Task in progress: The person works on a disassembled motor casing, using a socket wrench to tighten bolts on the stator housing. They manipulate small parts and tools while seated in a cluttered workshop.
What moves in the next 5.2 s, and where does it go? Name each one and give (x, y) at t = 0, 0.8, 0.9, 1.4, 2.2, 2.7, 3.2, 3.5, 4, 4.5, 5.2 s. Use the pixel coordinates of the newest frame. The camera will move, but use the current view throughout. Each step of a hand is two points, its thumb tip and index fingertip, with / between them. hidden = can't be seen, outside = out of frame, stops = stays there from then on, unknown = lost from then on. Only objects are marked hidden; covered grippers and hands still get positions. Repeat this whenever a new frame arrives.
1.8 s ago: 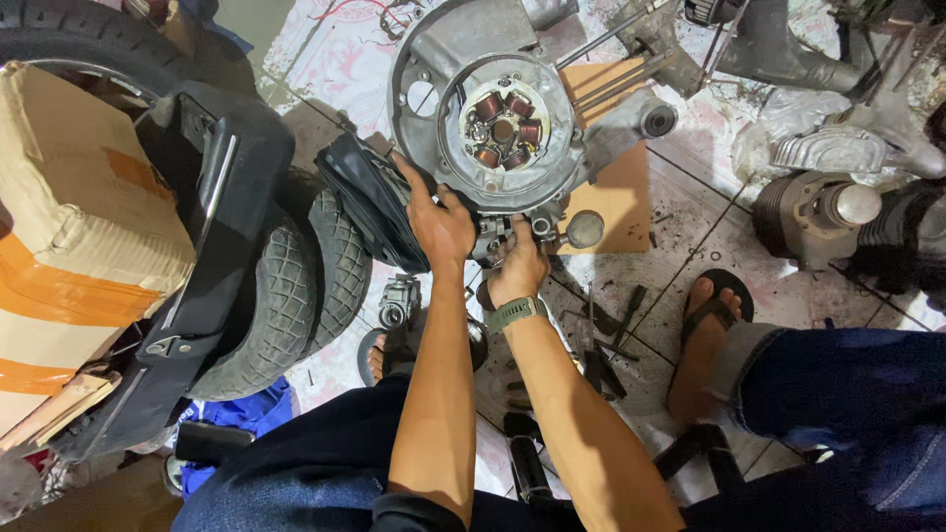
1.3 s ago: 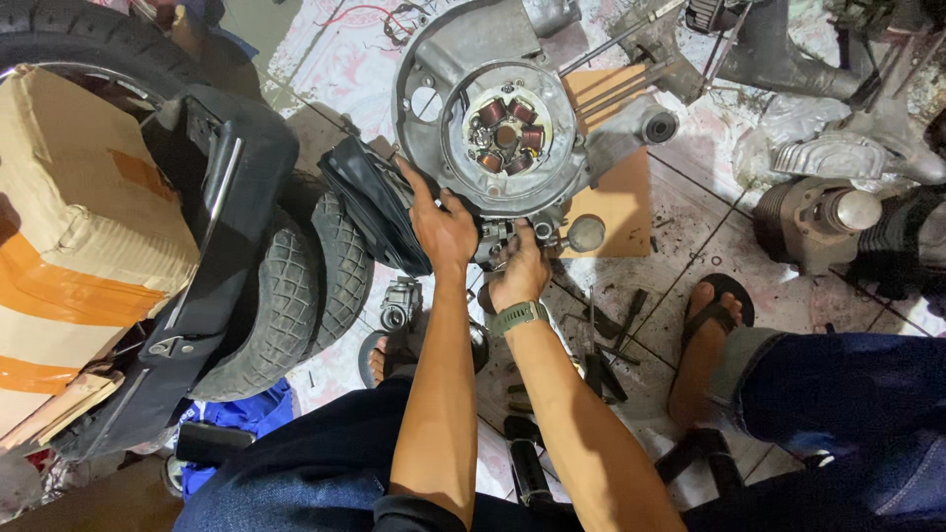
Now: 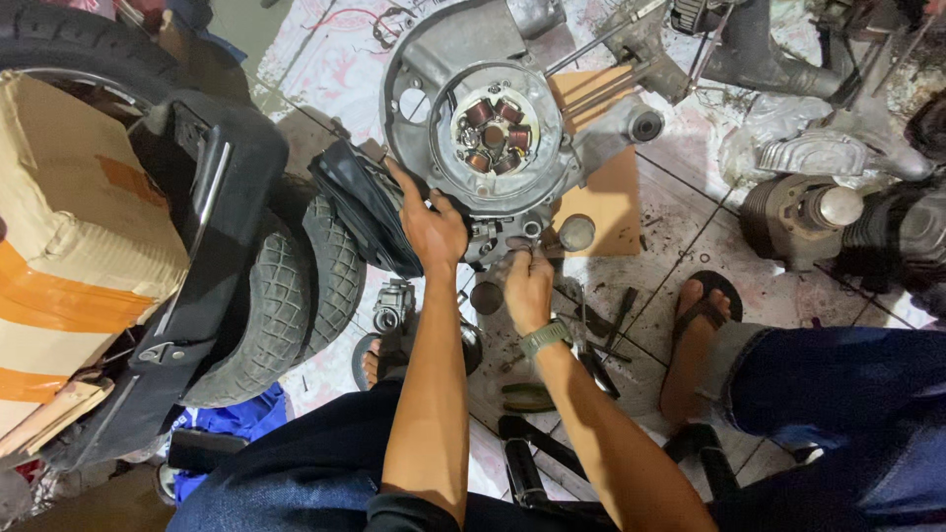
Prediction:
right hand: (524, 249)/(509, 260) (517, 253)/(528, 271) (517, 254)/(527, 273) (504, 253)/(507, 257) (518, 266)/(518, 257) (504, 239)/(506, 248) (515, 264)/(513, 259) (521, 256)/(523, 248) (520, 260)/(518, 255) (501, 267)/(504, 269) (504, 240)/(502, 246)

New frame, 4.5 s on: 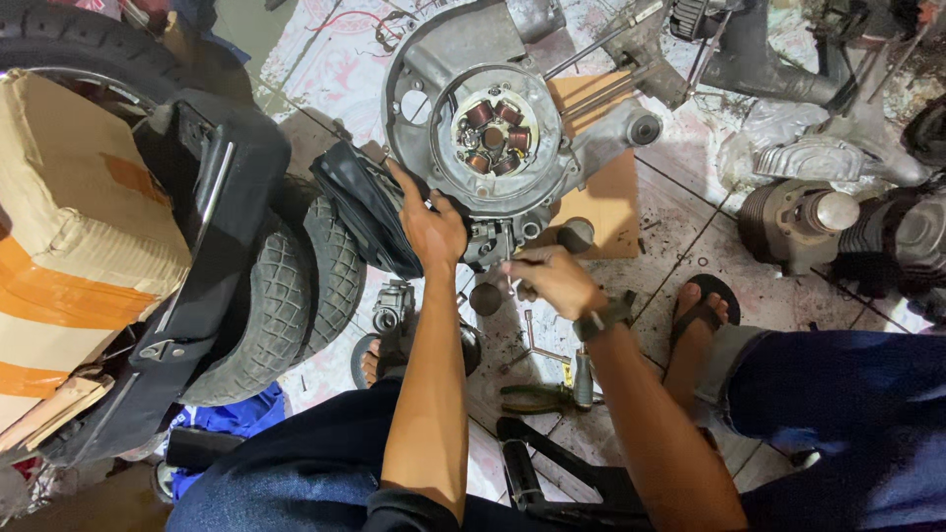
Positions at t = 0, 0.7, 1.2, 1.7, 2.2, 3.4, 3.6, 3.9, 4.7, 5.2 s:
right hand: (498, 267)/(501, 268) (501, 240)/(499, 246) (517, 262)/(513, 261) (498, 245)/(498, 250) (515, 265)/(513, 263) (512, 269)/(508, 274) (518, 262)/(513, 261) (501, 253)/(500, 255) (514, 260)/(514, 254) (501, 238)/(509, 247)

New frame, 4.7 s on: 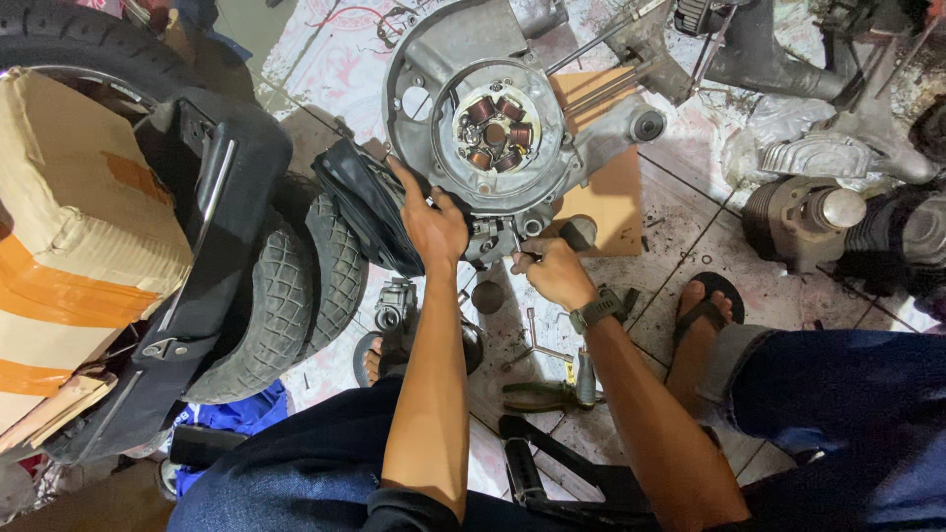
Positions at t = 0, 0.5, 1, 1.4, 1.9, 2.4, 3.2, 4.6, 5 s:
right hand: (516, 258)/(515, 252) (502, 236)/(511, 245) (517, 262)/(513, 256) (518, 258)/(514, 253) (519, 266)/(519, 268) (517, 258)/(514, 253) (516, 259)/(514, 257) (520, 258)/(514, 259) (499, 245)/(498, 258)

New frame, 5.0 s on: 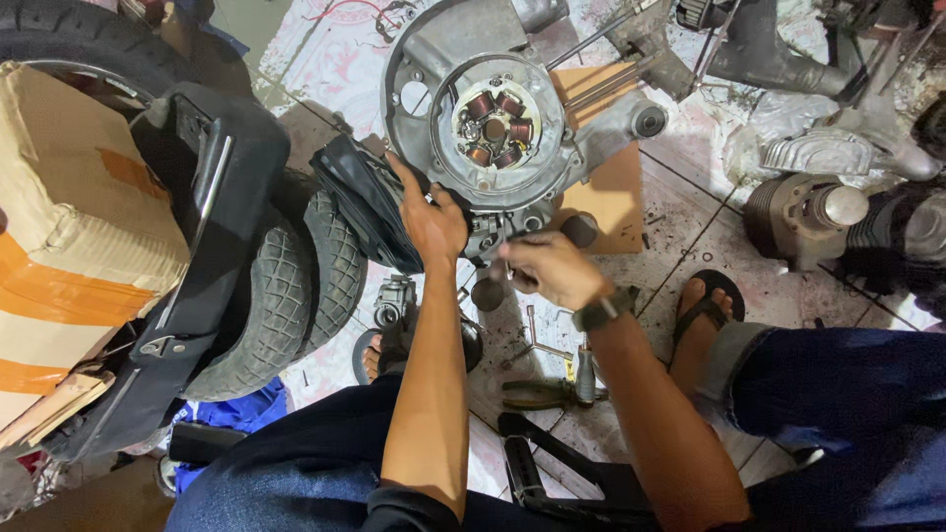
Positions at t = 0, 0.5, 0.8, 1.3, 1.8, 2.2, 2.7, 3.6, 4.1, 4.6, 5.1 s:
small metal socket wrench: (508, 256) (524, 245) (516, 241) (524, 248) (508, 256) (522, 253) (524, 246) (518, 258) (518, 245) stops
right hand: (498, 241)/(498, 254) (516, 253)/(516, 250) (501, 225)/(506, 234) (515, 256)/(512, 257) (499, 239)/(500, 250) (504, 263)/(506, 269) (520, 251)/(518, 249) (499, 252)/(505, 258) (513, 248)/(508, 245) (506, 258)/(509, 267) (515, 253)/(513, 249)

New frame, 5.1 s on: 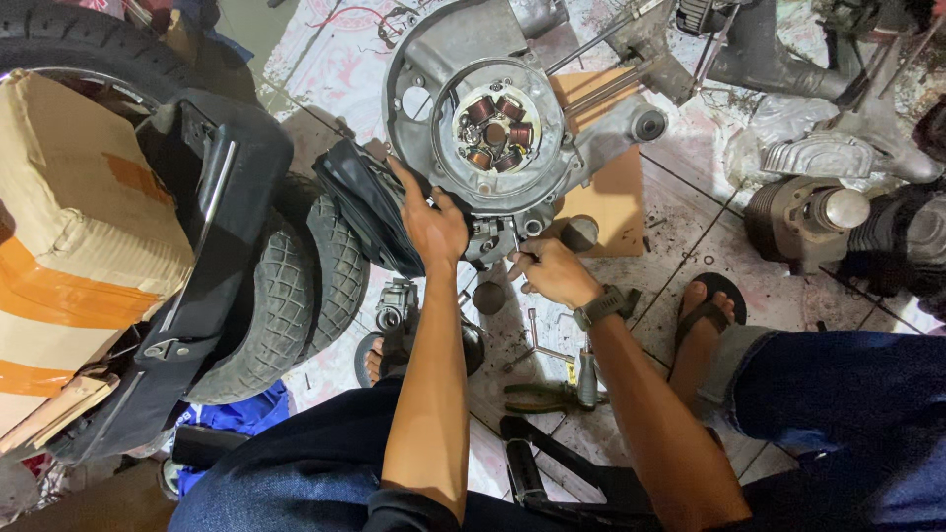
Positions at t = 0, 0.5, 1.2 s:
right hand: (515, 258)/(513, 255) (503, 233)/(501, 241) (517, 258)/(511, 256)

